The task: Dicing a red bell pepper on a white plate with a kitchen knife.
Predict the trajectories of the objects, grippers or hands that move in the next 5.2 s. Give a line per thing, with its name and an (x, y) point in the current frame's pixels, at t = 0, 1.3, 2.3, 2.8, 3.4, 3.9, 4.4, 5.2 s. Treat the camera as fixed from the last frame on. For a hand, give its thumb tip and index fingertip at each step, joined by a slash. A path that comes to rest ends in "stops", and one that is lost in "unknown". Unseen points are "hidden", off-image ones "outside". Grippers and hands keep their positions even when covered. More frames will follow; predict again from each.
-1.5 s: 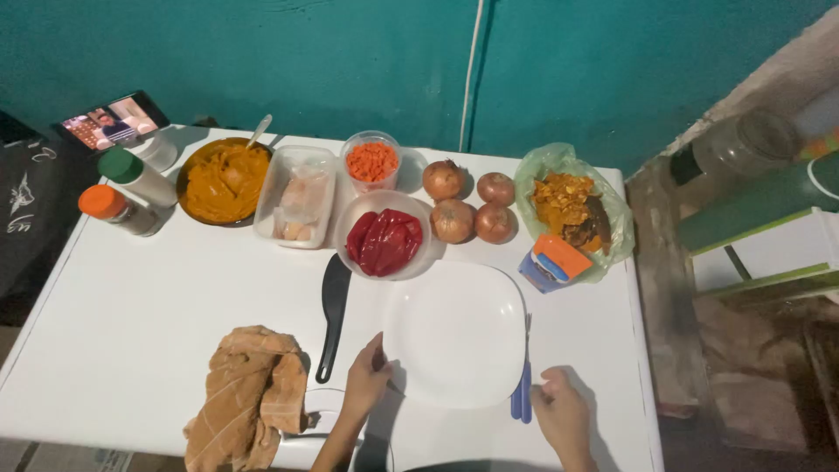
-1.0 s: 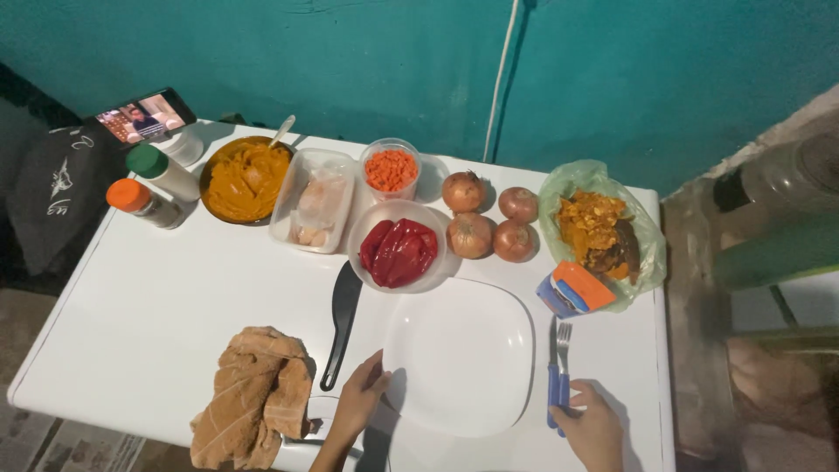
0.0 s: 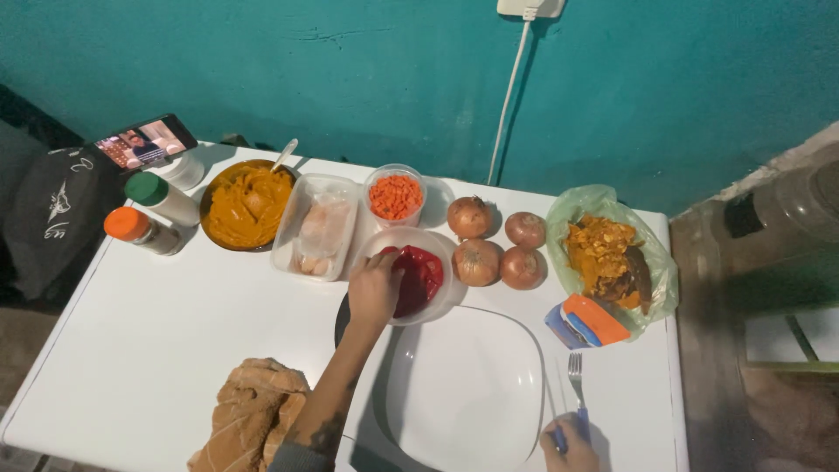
blue-handled knife: (553, 422) (521, 420) (500, 436) (506, 440) (527, 451) (525, 453) (501, 417) (506, 410)
red bell pepper piece: (414, 275) (408, 267) (406, 261) (394, 268) (406, 282) (467, 377) (465, 375) (471, 373)
left hand: (399, 271)/(394, 253) (395, 257)/(400, 248) (391, 257)/(388, 249) (374, 265)/(370, 255) (377, 288)/(371, 278) (451, 377)/(445, 355) (470, 440)/(473, 407) (465, 428)/(471, 389)
right hand: (546, 435)/(552, 429) (520, 432)/(526, 428) (503, 451)/(510, 444) (505, 454)/(510, 447) outside/(526, 453) outside/(534, 444) (503, 445)/(499, 411) (514, 435)/(510, 403)

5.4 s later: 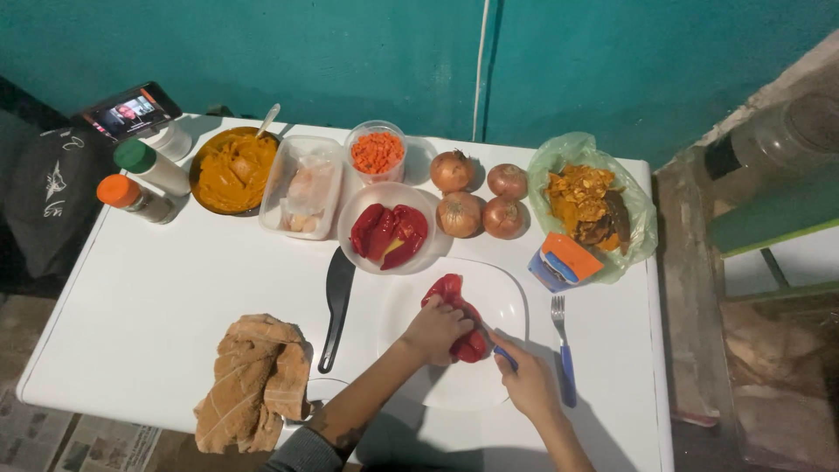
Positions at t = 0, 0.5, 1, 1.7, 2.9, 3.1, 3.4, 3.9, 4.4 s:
blue-handled knife: (489, 336) (489, 341) (490, 350) (505, 388) (478, 326) (491, 348) (500, 362) (477, 335) (498, 373)
red bell pepper piece: (459, 316) (453, 333) (448, 335) (453, 326) stops
left hand: (452, 359)/(464, 332) (445, 377)/(442, 366) (463, 379)/(428, 307) (471, 392)/(450, 300) (470, 366)/(466, 316) (469, 367)/(466, 316) (471, 370)/(463, 310) (470, 370)/(461, 311) (470, 368)/(454, 301)
right hand: (497, 358)/(493, 331) (495, 359)/(492, 331) (496, 364)/(492, 335) (513, 408)/(510, 379) (490, 358)/(482, 323) (504, 388)/(496, 350) (509, 400)/(504, 365) (487, 366)/(480, 334) (516, 422)/(504, 381)

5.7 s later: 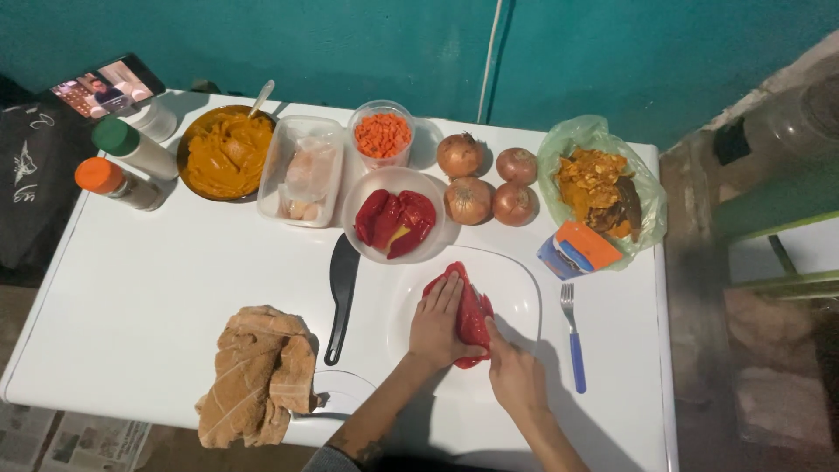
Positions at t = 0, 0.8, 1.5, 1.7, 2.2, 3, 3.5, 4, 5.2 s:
blue-handled knife: (486, 316) (503, 364) (491, 341) (498, 325) (477, 298) (475, 307) (505, 370) (508, 383) (500, 364)
right hand: (495, 351)/(490, 318) (517, 409)/(509, 367) (498, 373)/(496, 343) (507, 361)/(507, 331) (482, 332)/(479, 299) (485, 342)/(481, 304) (522, 417)/(514, 376) (527, 433)/(517, 388) (510, 403)/(507, 367)

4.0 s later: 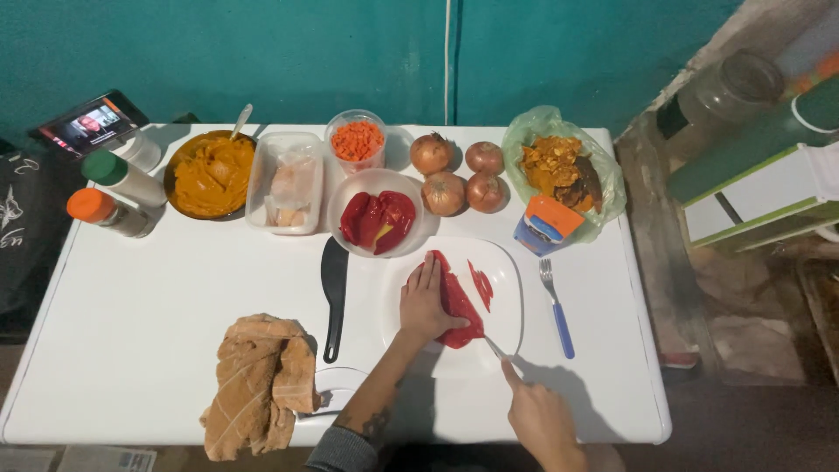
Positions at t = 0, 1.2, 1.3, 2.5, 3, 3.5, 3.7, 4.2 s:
blue-handled knife: (501, 355) (490, 338) (489, 325) (477, 330) (451, 310) (436, 305) (434, 307) (419, 323)
left hand: (465, 329)/(433, 260) (467, 329)/(438, 264) (467, 329)/(438, 264) (433, 339)/(447, 299) (425, 314)/(442, 292) (422, 310)/(453, 286) stops
right hand: (524, 400)/(509, 360) (504, 372)/(497, 340) (501, 358)/(495, 328) (481, 356)/(483, 324) (436, 345)/(456, 310) (406, 327)/(452, 304) (402, 325)/(449, 307) (371, 358)/(418, 334)

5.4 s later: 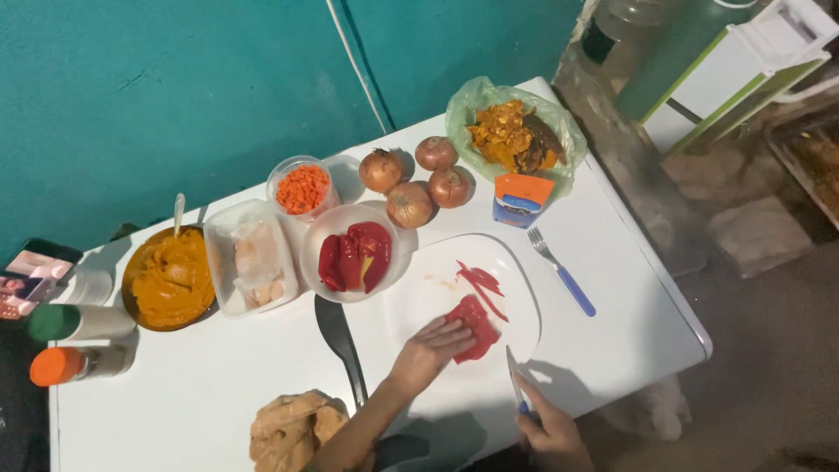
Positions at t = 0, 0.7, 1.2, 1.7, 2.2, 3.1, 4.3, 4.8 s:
blue-handled knife: (516, 385) (508, 334) (477, 319) (479, 327) (510, 356) (503, 344) (447, 308) (490, 338)
red bell pepper piece: (469, 329) (468, 328) (459, 335) (455, 336) (455, 338) (440, 323) stops
left hand: (449, 354)/(471, 339) (481, 347)/(467, 313) (477, 353)/(460, 314) (477, 348)/(457, 315) (481, 348)/(456, 315) (468, 335)/(433, 305) stops
right hand: (518, 414)/(518, 374) (527, 369)/(512, 333) (497, 347)/(478, 317) (501, 356)/(482, 325) (545, 385)/(514, 353) (539, 369)/(507, 337) (475, 332)/(449, 305) (530, 368)/(501, 338)

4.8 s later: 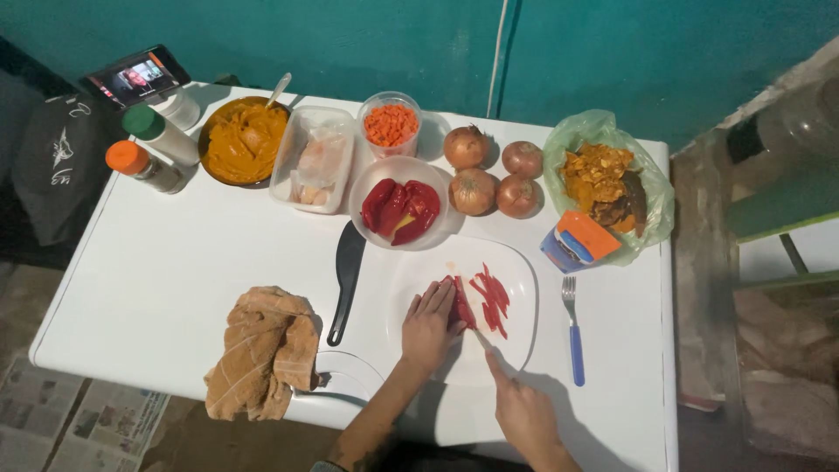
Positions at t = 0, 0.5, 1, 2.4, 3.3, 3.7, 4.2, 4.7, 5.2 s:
blue-handled knife: (485, 345) (462, 307) (467, 320) (478, 354) (448, 300) (470, 340) (453, 316) (457, 325) (461, 335)
left hand: (463, 327)/(451, 285) (457, 331)/(450, 288) (461, 330)/(447, 286) (457, 335)/(445, 289) (447, 336)/(442, 295) (448, 334)/(441, 292) (443, 332)/(437, 295) stops
right hand: (505, 392)/(494, 351) (471, 334)/(464, 303) (483, 356)/(474, 317) (492, 393)/(484, 357) (458, 332)/(450, 298) (485, 383)/(476, 343) (461, 347)/(455, 315) (468, 362)/(463, 324) (468, 372)/(465, 337)

